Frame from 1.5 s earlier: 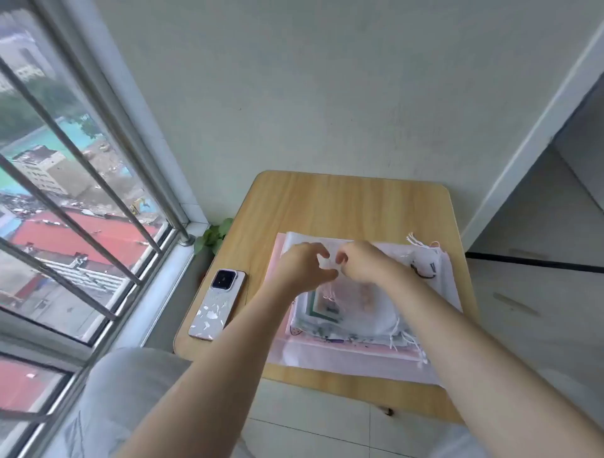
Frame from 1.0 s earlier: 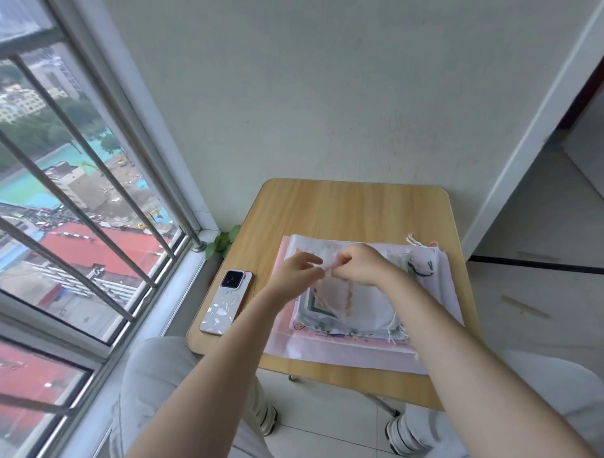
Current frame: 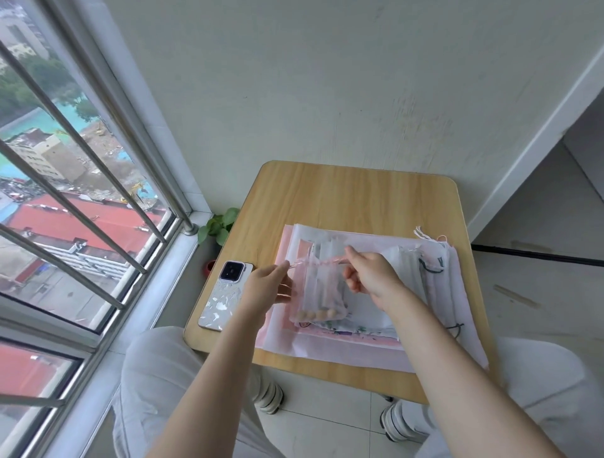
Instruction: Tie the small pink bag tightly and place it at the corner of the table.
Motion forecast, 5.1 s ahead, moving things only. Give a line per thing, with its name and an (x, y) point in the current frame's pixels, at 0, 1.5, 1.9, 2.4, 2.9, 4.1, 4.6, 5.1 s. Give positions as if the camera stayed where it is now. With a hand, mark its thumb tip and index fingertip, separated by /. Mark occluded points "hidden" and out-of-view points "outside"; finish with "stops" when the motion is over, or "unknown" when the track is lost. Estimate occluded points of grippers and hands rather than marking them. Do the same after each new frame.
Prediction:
small pink sheer drawstring bag with beads: (319, 292) (325, 312) (321, 312) (324, 310) (309, 248) (327, 215) (339, 283) (347, 281)
left hand: (288, 263)/(292, 279) (272, 263)/(273, 266) (289, 233)/(297, 239) (324, 273)/(323, 283) (282, 225)/(293, 227) (305, 189)/(316, 199) (329, 258)/(336, 263) (340, 266)/(338, 279)
right hand: (346, 248)/(335, 262) (353, 263)/(357, 265) (298, 278)/(299, 282) (313, 246)/(314, 261) (312, 230)/(303, 223) (337, 207)/(339, 202) (334, 272)/(339, 278) (338, 245)/(326, 242)

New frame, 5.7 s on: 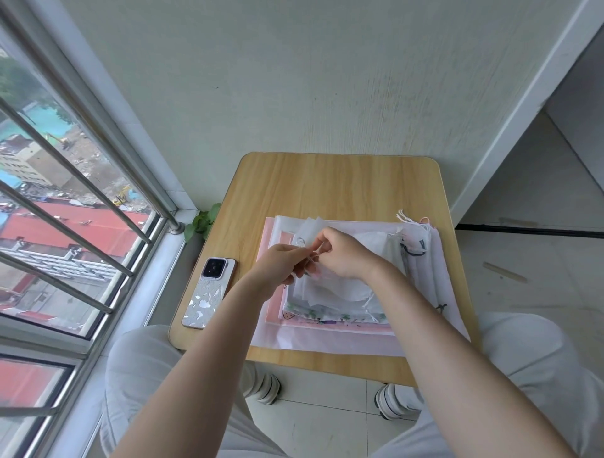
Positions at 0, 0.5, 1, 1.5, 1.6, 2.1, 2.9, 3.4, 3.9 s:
small pink sheer drawstring bag with beads: (321, 274) (324, 272) (326, 269) (329, 274) (329, 274) (326, 273) (326, 261) (312, 230) (307, 246)
left hand: (311, 250)/(316, 265) (316, 255)/(318, 259) (314, 265)/(314, 256) (318, 260)/(315, 257) (317, 258)/(317, 255) (317, 254)/(316, 254) (295, 237)/(315, 253) (286, 234)/(307, 239) (265, 246)/(270, 266)
right hand: (315, 254)/(312, 248) (320, 250)/(325, 256) (330, 252)/(324, 250) (321, 259)/(320, 254) (321, 261)/(319, 258) (321, 263)/(315, 259) (342, 251)/(335, 258) (322, 235)/(320, 240) (322, 239)/(315, 249)

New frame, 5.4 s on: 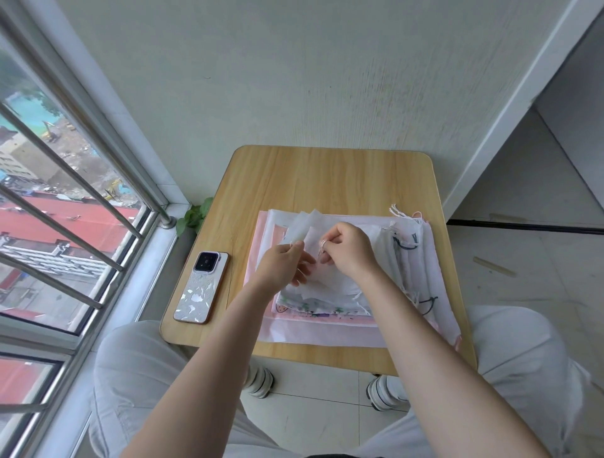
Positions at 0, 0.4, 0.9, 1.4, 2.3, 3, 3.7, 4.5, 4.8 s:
small pink sheer drawstring bag with beads: (317, 257) (313, 247) (308, 249) (307, 248) (313, 242) (309, 253) (304, 255) (303, 263) (299, 259)
left hand: (299, 242)/(313, 264) (283, 237)/(301, 254) (257, 246)/(253, 265) (281, 265)/(292, 254) (300, 250)/(309, 252) (295, 257)/(304, 253) (294, 254)/(302, 261) (293, 256)/(297, 259) (288, 255)/(296, 257)
right hand: (328, 243)/(327, 244) (324, 242)/(321, 250) (328, 242)/(330, 246) (301, 261)/(307, 265) (302, 260)/(313, 272) (318, 241)/(317, 250) (304, 256)/(298, 254) (310, 260)/(307, 259) (300, 257)/(307, 250)

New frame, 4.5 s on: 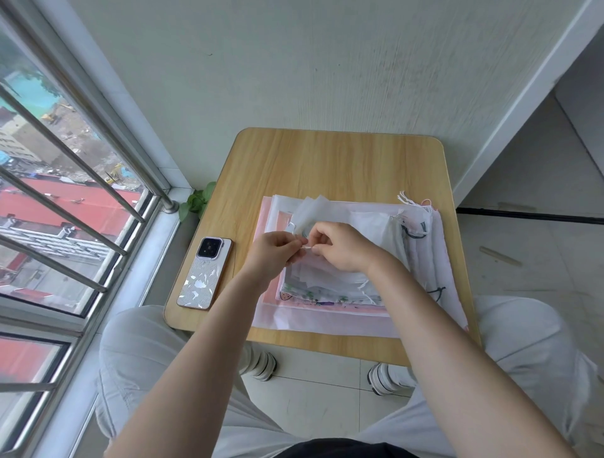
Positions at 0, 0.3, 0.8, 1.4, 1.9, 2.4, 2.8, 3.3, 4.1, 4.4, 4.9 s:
small pink sheer drawstring bag with beads: (309, 251) (305, 247) (305, 246) (308, 247) (310, 242) (310, 239) (314, 228) (319, 228) (322, 228) (321, 232) (326, 236)
left hand: (298, 243)/(302, 247) (293, 242)/(302, 244) (301, 239)/(297, 233) (301, 239)/(291, 238) (305, 245)/(291, 237) (304, 242)/(295, 240) (299, 245)/(297, 242) (300, 242)/(297, 241) (305, 241)/(302, 244) (290, 260)/(286, 263) (315, 228)/(310, 230)
right hand: (316, 248)/(313, 247) (305, 244)/(312, 237) (304, 249)/(310, 243) (312, 242)/(310, 241) (313, 243)/(313, 241) (313, 240)/(308, 240) (314, 244)/(309, 255) (310, 247)/(304, 254) (312, 245)/(310, 245) (329, 238)/(326, 228) (320, 221)/(317, 215)

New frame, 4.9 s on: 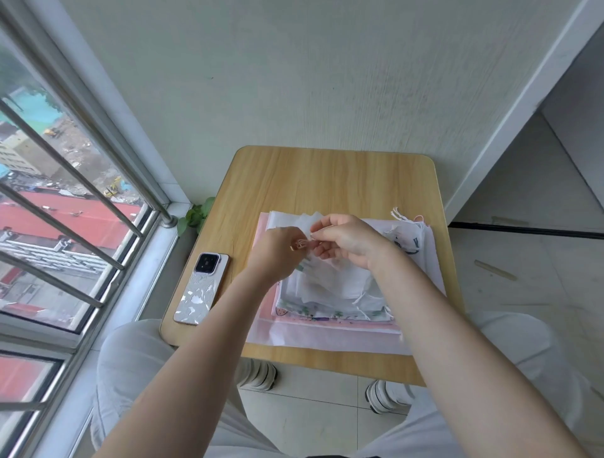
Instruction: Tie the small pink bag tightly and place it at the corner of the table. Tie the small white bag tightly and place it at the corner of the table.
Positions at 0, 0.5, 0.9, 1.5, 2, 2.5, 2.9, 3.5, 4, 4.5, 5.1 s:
small pink sheer drawstring bag with beads: (322, 251) (307, 203) (326, 159) stops
small white drawstring bag with labeled item: (342, 279) (342, 279) (342, 279) (337, 270) (315, 286) (295, 291) (307, 296) (311, 303) (303, 294) (301, 302) (304, 300)
left hand: (310, 244)/(305, 246) (294, 189)/(294, 187) (320, 179)/(313, 170) (350, 214)/(344, 219) (303, 238)/(294, 249) (242, 227)/(248, 230) (244, 241)/(249, 244) (263, 228)/(270, 238) (269, 237)/(262, 266) (294, 235)/(300, 241) (301, 236)/(311, 250)
right hand: (314, 237)/(312, 231) (322, 193)/(316, 197) (349, 155)/(346, 159) (367, 210)/(364, 204) (319, 232)/(324, 234) (303, 235)/(317, 240) (341, 212)/(353, 224) (318, 239)/(332, 244) (300, 251)/(317, 255) (302, 257)/(316, 258) (297, 209)/(292, 208)

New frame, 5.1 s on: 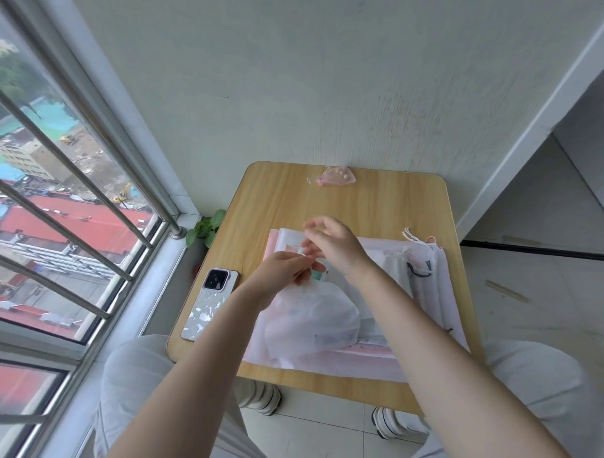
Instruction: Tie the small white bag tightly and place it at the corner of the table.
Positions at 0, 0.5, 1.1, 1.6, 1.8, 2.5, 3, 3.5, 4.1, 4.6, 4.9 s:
small white drawstring bag with labeled item: (312, 319) (318, 318) (307, 320) (307, 317) (308, 316) (312, 315) (298, 319) (317, 318) (313, 317) (311, 316) (316, 317)
left hand: (312, 257)/(322, 271) (313, 260)/(312, 268) (302, 269)/(305, 262) (305, 266)/(304, 262) (306, 268)/(304, 264) (283, 263)/(289, 278) (271, 264)/(282, 250) (300, 265)/(279, 290) (306, 263)/(311, 273) (308, 262)/(316, 276) (301, 264)/(304, 279)
right hand: (309, 230)/(304, 229) (311, 271)/(318, 275) (304, 272)/(304, 272) (315, 263)/(314, 269) (320, 246)/(330, 256) (321, 252)/(332, 255) (299, 277)/(307, 273) (313, 275)/(319, 276) (315, 271)/(320, 280) (309, 233)/(306, 209) (306, 270)/(305, 265)

